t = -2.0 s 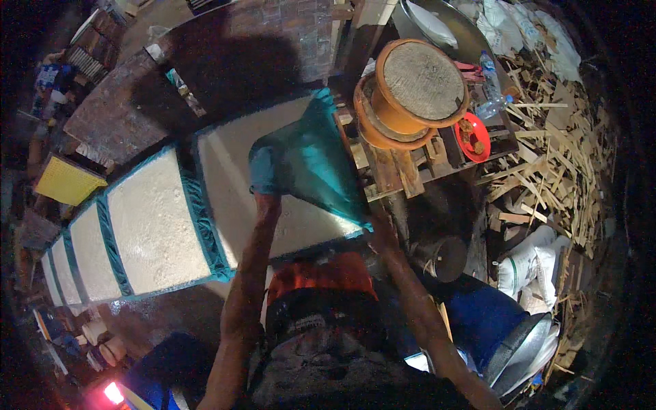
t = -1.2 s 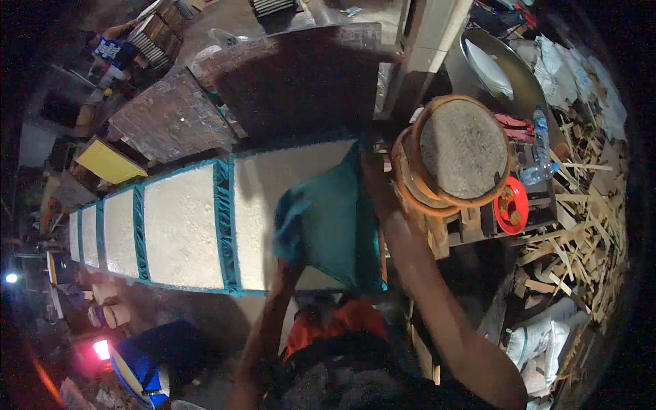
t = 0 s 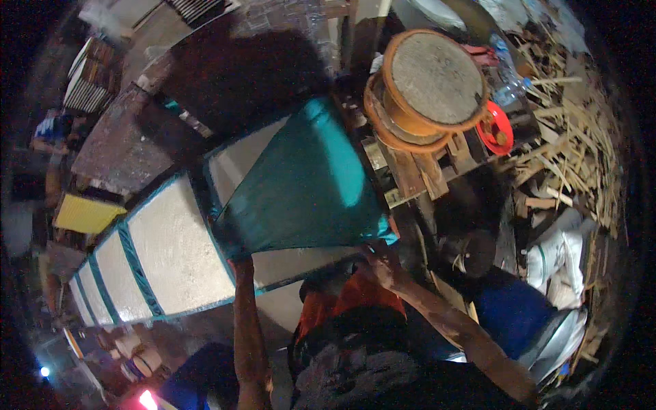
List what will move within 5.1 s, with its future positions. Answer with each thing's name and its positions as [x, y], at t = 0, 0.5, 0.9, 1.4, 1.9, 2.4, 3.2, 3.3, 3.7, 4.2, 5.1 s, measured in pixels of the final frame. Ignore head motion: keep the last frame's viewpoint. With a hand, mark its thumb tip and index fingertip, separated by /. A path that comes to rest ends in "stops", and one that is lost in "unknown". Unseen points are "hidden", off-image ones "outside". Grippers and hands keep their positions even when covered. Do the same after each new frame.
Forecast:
teal straining cloth: [302, 190] [311, 195] [298, 193] [307, 188] [323, 184] [318, 184] [300, 192] [310, 195] [294, 204] [264, 230] [294, 197]
left hand: [232, 234]/[222, 216] [240, 230]/[229, 212] [236, 230]/[220, 212] [233, 230]/[218, 219] [244, 225]/[240, 216] [235, 215]/[238, 211] [222, 224]/[222, 225] [224, 225]/[224, 228] [199, 237]/[203, 243] [170, 233]/[164, 227] [282, 306]/[280, 291]
right hand: [363, 261]/[359, 246] [373, 255]/[375, 247] [372, 260]/[375, 251] [375, 284]/[375, 279] [370, 291]/[369, 286] [360, 297]/[363, 288] [336, 302]/[337, 293] [344, 304]/[346, 295] [354, 305]/[356, 297] [304, 282]/[304, 268] [303, 168]/[311, 162]

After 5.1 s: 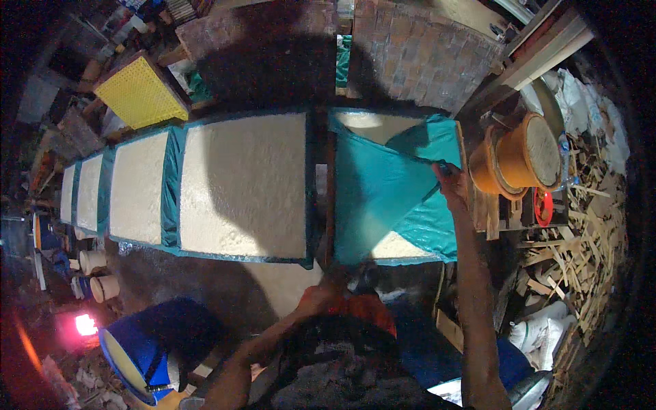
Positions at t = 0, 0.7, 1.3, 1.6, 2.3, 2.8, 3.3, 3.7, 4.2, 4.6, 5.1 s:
teal straining cloth: [387, 190] [397, 179] [398, 183] [395, 188] [398, 189] [405, 189] [403, 207] [413, 211] [393, 191] [406, 184] [409, 186]
left hand: [344, 286]/[344, 270] [329, 118]/[321, 116] [351, 98]/[345, 95] [362, 98]/[358, 93] [351, 288]/[353, 285] [355, 284]/[355, 280] [346, 297]/[344, 286] [344, 275]/[340, 272] [339, 222]/[338, 215] [360, 239]/[353, 219] [373, 199]/[365, 183]
right hand: [434, 167]/[438, 166] [431, 184]/[428, 190] [472, 173]/[471, 173] [462, 183]/[460, 181] [400, 301]/[400, 297] [385, 293]/[381, 288] [387, 315]/[380, 311] [433, 345]/[433, 341] [404, 140]/[405, 149] [397, 120]/[393, 114] [444, 216]/[445, 207]

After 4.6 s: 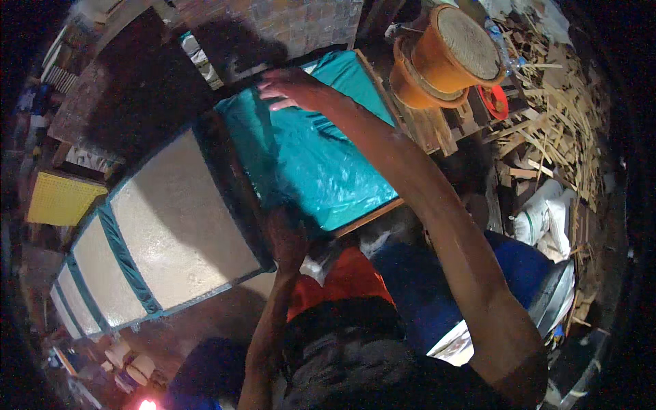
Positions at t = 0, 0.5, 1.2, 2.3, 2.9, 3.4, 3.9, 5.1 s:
left hand: [297, 226]/[279, 211] [287, 181]/[271, 170] [285, 192]/[273, 183] [308, 250]/[296, 247] [308, 249]/[296, 245] [308, 251]/[295, 242] [229, 137]/[222, 139] [231, 140]/[221, 127]
right hand: [265, 92]/[259, 88] [375, 156]/[372, 145] [312, 72]/[309, 65] [277, 61]/[279, 60] [266, 69]/[264, 61] [381, 176]/[373, 163] [367, 163]/[366, 154] [382, 187]/[373, 182]

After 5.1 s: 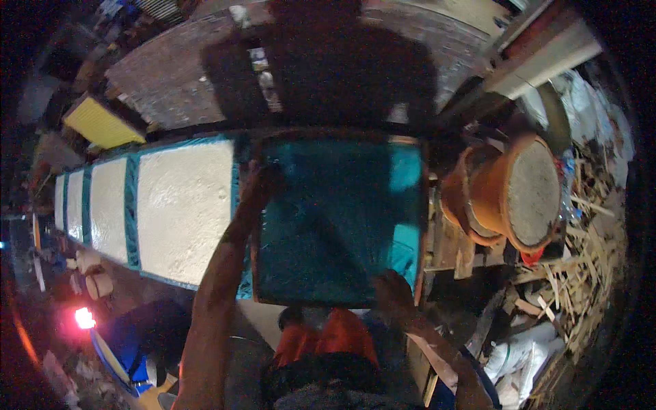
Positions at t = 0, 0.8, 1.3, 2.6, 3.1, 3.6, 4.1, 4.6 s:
brown wooden press board: [367, 70] [367, 70] [367, 70] [367, 70] [363, 78] [333, 96] [335, 206] [346, 201]
left hand: [270, 169]/[267, 151] [372, 270]/[383, 248] [359, 298]/[372, 279] [362, 310]/[369, 299] [332, 324]/[335, 313] [258, 314]/[255, 305] [255, 219]/[270, 220] [269, 230]/[270, 231]
right hand: [378, 289]/[374, 281] [411, 168]/[406, 162] [415, 224]/[415, 219] [401, 262]/[406, 247] outside [370, 93]/[371, 71] [351, 280]/[344, 271] [442, 229]/[440, 230]

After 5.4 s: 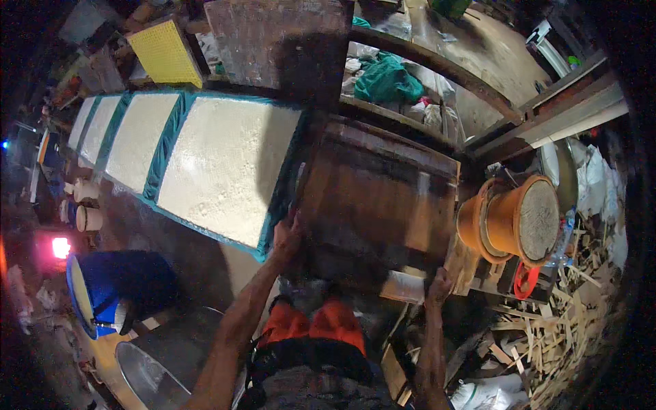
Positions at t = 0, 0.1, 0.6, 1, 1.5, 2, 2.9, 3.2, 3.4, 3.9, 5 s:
teal straining cloth: [285, 182] [285, 182] [285, 182] [285, 182] [285, 182] [304, 186] [289, 202] [288, 197] [289, 203] [227, 184] [223, 180]
left hand: [303, 216]/[301, 218] [309, 214]/[305, 219] [247, 260]/[243, 249] [200, 306]/[199, 303] [196, 322]/[197, 323] [184, 293]/[189, 291] [178, 276]/[181, 278] [175, 263]/[177, 265] [174, 233]/[178, 228] [224, 187]/[231, 179] [169, 171]/[176, 172]
right hand: [442, 270]/[438, 275] [442, 272]/[440, 276] [419, 272]/[432, 262] [348, 247]/[352, 239] [305, 191]/[308, 183] [299, 190]/[305, 186] [298, 207]/[308, 213] [304, 195]/[306, 194] [296, 204]/[309, 193] [212, 201]/[213, 183] [302, 144]/[300, 153]

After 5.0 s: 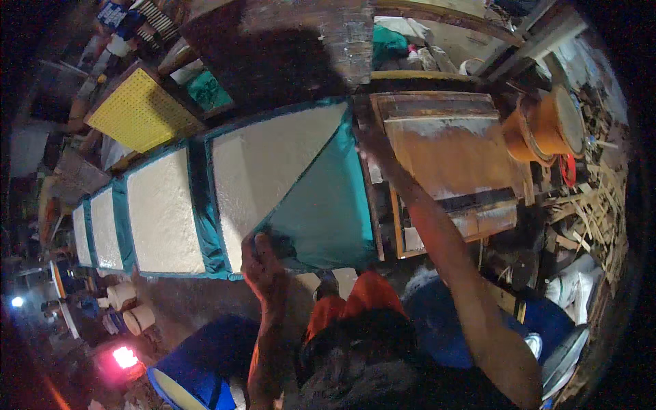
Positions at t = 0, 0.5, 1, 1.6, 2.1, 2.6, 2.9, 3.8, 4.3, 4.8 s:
teal straining cloth: [328, 210] [315, 206] [306, 209] [307, 208] [321, 204] [331, 196] [331, 196] [300, 203] [290, 217] [293, 181]
left hand: [258, 237]/[262, 232] [250, 257]/[245, 248] [245, 245]/[237, 241] [215, 262]/[217, 254] [227, 251]/[228, 245] [224, 214]/[224, 211] [228, 205]/[228, 206] [175, 231]/[169, 231] [140, 230]/[136, 229] [222, 259]/[213, 242]
right hand: [354, 136]/[353, 145] [340, 84]/[344, 86] [322, 111]/[317, 102] [405, 269]/[405, 264] [368, 343]/[372, 339] [368, 345]/[370, 341] [359, 354]/[361, 351] [355, 343]/[357, 341] [336, 316]/[339, 311] [251, 196]/[256, 179]

